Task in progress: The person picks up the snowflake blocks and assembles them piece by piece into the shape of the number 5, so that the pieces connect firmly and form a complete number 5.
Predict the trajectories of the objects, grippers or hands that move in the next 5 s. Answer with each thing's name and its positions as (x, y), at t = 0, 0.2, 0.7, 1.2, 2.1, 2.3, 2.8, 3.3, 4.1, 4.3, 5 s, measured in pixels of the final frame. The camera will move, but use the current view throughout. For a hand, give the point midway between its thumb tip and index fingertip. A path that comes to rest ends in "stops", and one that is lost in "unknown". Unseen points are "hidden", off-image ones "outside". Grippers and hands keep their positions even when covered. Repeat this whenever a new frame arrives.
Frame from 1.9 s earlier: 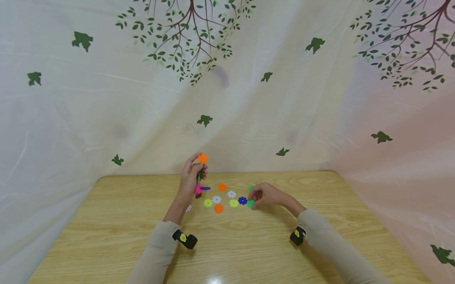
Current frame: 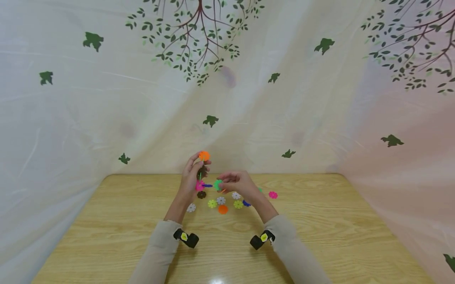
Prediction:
multicolored snowflake block assembly: (202, 173) (202, 173) (202, 173) (202, 174) (210, 165) (209, 166) (210, 166) (212, 167) (214, 163) (216, 162) (219, 163)
green snowflake block: (218, 185) (217, 186) (216, 187) (215, 187) (224, 179) (223, 179) (225, 179) (226, 179) (224, 178) stops
left hand: (203, 156) (203, 156) (203, 157) (203, 157) (219, 170) (219, 172) (220, 173) (222, 173) (217, 168) stops
right hand: (220, 182) (218, 183) (217, 185) (216, 185) (224, 176) (225, 176) (225, 176) (226, 177) (225, 175) (224, 175) (235, 174)

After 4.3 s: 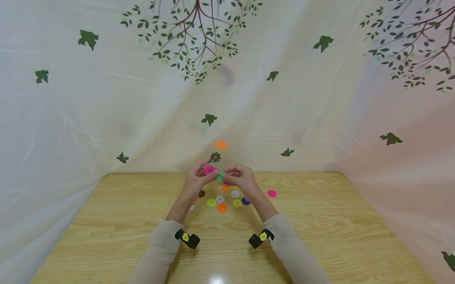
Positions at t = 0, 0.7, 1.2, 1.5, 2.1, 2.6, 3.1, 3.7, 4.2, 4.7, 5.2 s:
multicolored snowflake block assembly: (215, 161) (217, 162) (221, 166) (221, 168) (221, 168) (221, 168) (221, 168) (219, 167) (216, 166) (213, 165) (212, 165)
blue snowflake block: (246, 201) (246, 201) (246, 201) (246, 201) (246, 200) (245, 201) (246, 201) (243, 196) (236, 187) (231, 179) (230, 178)
right hand: (223, 174) (234, 173) (250, 188) (250, 196) (245, 200) (243, 201) (244, 201) (242, 195) (237, 185) (233, 179) (232, 178)

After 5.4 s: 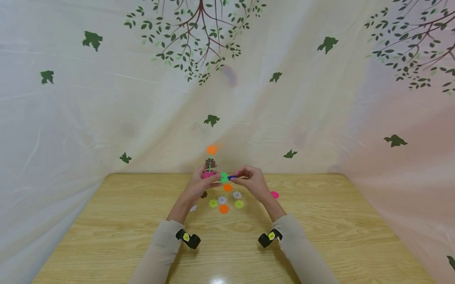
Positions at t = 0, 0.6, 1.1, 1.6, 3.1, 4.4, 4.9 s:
right hand: (233, 178) (230, 178) (229, 179) (227, 180) (236, 184) (273, 195) (273, 195)

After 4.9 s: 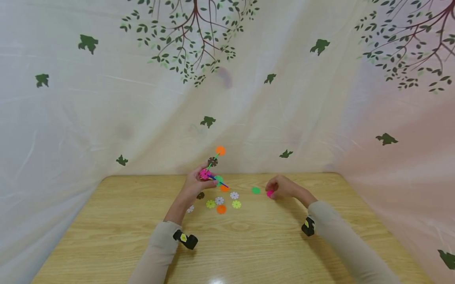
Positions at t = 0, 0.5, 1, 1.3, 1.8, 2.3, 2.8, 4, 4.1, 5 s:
multicolored snowflake block assembly: (211, 169) (211, 168) (209, 169) (209, 167) (203, 165) stops
green snowflake block: (219, 181) (218, 180) (217, 180) (216, 178) (213, 173) stops
blue snowflake block: (225, 185) (224, 184) (223, 183) (222, 182) (219, 177) stops
pink snowflake block: (270, 193) (270, 193) (256, 187) (240, 181) (231, 175) (228, 177) (228, 177) (228, 179) stops
right hand: (269, 194) (269, 193) (256, 186) (242, 179) (232, 174) (230, 176) stops

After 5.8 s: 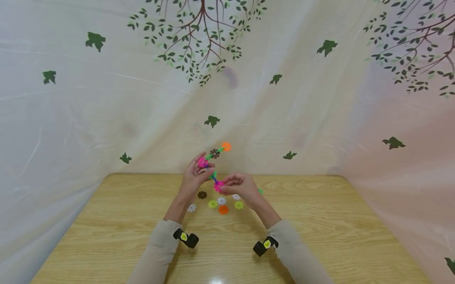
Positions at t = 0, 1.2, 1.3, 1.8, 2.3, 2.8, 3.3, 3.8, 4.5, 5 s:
green snowflake block: (213, 175) (211, 176) (211, 177) (212, 178) (207, 176) stops
blue snowflake block: (215, 181) (212, 183) (212, 184) (211, 185) (205, 182) (203, 182) stops
pink snowflake block: (219, 187) (214, 189) (214, 190) (212, 191) (204, 189) stops
yellow snowflake block: (239, 205) (239, 205) (239, 205) (239, 205) (238, 204) (237, 205) (234, 202) (224, 190) (210, 186) (209, 187)
left hand: (209, 161) (210, 161) (210, 162) (213, 162) (209, 160) (204, 156) stops
right hand: (222, 186) (223, 187) (225, 189) (238, 201) (238, 204) (238, 206) (235, 200) (226, 188) (215, 185) (212, 186)

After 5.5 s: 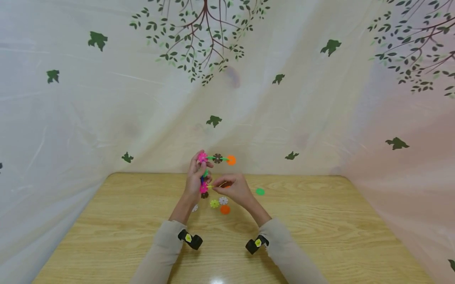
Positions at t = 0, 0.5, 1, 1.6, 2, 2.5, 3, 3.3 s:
right hand: (213, 187) (213, 188) (213, 188) (218, 188) (231, 189) (240, 194) (238, 196) (238, 198)

